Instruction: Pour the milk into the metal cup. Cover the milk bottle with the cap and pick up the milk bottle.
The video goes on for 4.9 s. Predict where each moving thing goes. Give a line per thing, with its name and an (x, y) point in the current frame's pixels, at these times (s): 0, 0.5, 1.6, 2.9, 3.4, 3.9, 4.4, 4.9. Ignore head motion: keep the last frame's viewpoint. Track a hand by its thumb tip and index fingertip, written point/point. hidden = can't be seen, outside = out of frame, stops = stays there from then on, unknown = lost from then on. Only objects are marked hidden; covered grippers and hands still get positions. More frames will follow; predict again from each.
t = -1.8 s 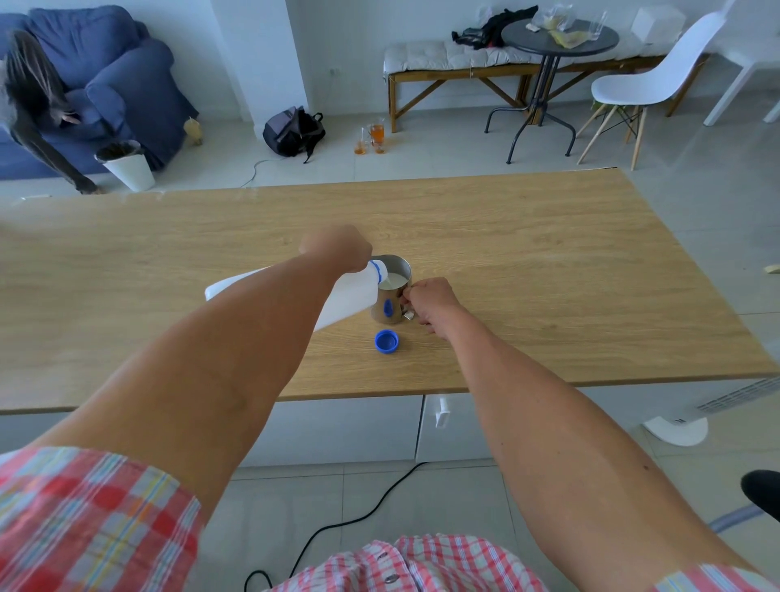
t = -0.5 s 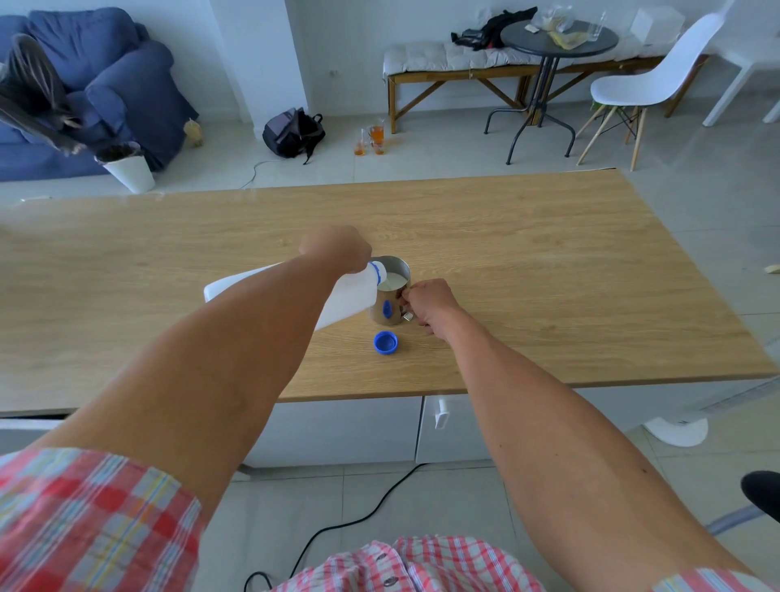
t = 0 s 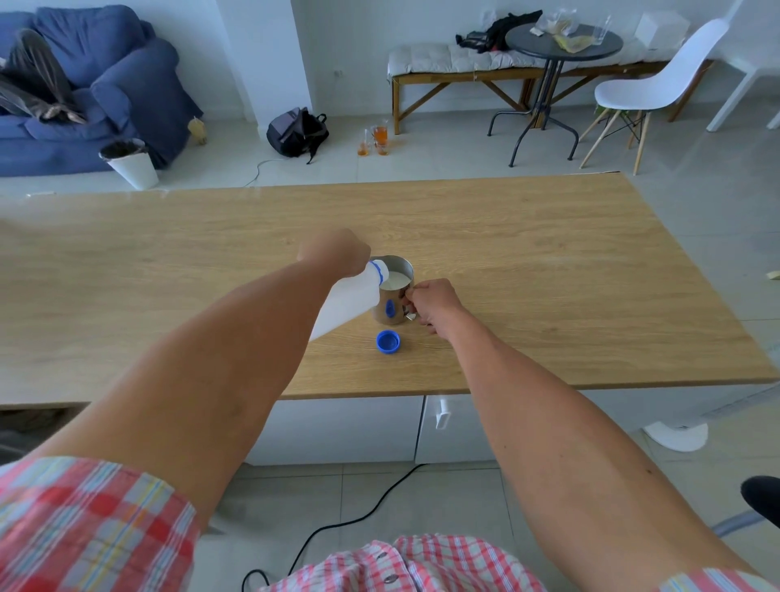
white plastic milk bottle: (336, 305) (318, 328) (316, 292) (316, 298) (315, 300) (316, 305) (310, 301) (304, 295)
blue bottle cap: (388, 342) (388, 342) (367, 295) (293, 244) (281, 237) (288, 231) (295, 234) (282, 219)
left hand: (350, 250)/(344, 261) (325, 253)/(323, 274) (269, 266)/(282, 295) (272, 269)/(278, 291) (270, 269)/(281, 291) (268, 267)/(277, 293) (269, 269)/(264, 291) (243, 251)/(242, 288)
right hand: (418, 298)/(407, 306) (422, 290)/(424, 303) (357, 310)/(365, 295) (278, 231)/(298, 221) (272, 233)/(292, 228) (267, 235)/(306, 235) (358, 293)/(358, 325) (339, 293)/(321, 310)

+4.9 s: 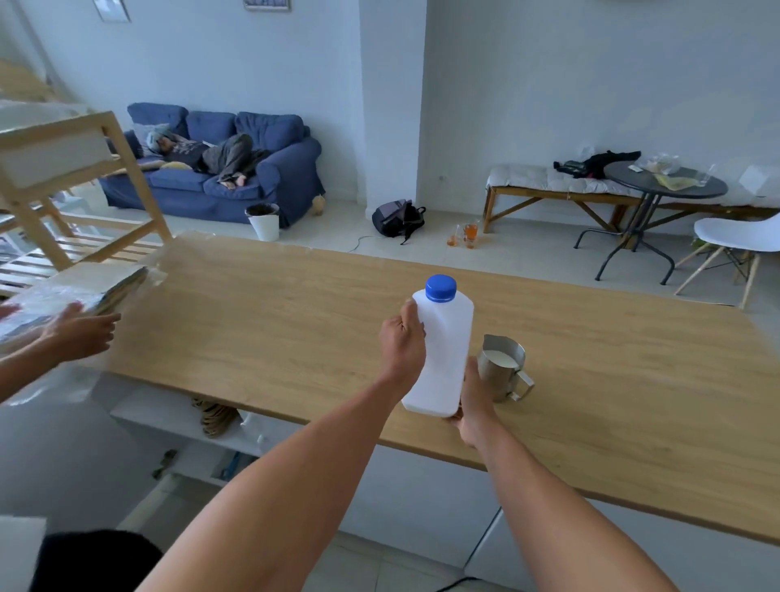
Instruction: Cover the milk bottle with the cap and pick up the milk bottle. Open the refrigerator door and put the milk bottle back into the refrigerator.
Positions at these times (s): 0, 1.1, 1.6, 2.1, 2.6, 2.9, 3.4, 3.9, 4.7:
white plastic milk bottle: (441, 352) (281, 465) hidden hidden hidden hidden hidden hidden hidden
blue bottle cap: (440, 288) (219, 397) hidden hidden hidden hidden hidden hidden hidden
left hand: (411, 306)/(409, 334) (204, 440)/(240, 484) unknown
right hand: (464, 358)/(442, 369) (301, 434)/(286, 475) outside unknown

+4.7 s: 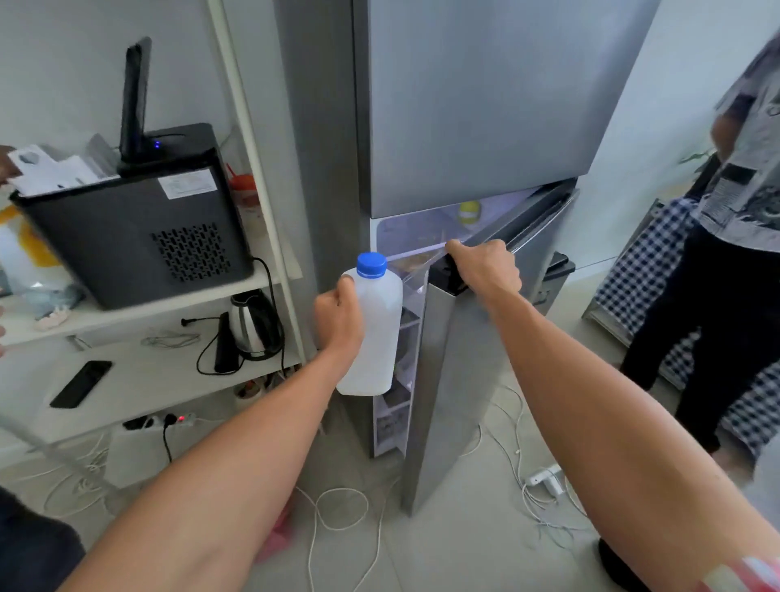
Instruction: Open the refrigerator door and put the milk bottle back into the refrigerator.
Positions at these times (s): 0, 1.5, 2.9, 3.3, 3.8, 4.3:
white plastic milk bottle: (375, 330) (549, 400) hidden hidden hidden hidden
blue bottle cap: (372, 264) (530, 353) hidden hidden hidden hidden
gray lower refrigerator door: (475, 348) (595, 347) (506, 352) (480, 339) (474, 327) (473, 318)
left hand: (345, 282)/(350, 308) (516, 372)/(529, 379) (458, 306)/(467, 320) (410, 270)/(416, 279) (387, 251)/(375, 247) (434, 257)/(410, 233)
right hand: (454, 244)/(475, 262) (716, 313)/(723, 320) (545, 284)/(550, 316) (494, 258)/(500, 246) (468, 255)/(469, 228) (460, 255)/(458, 218)

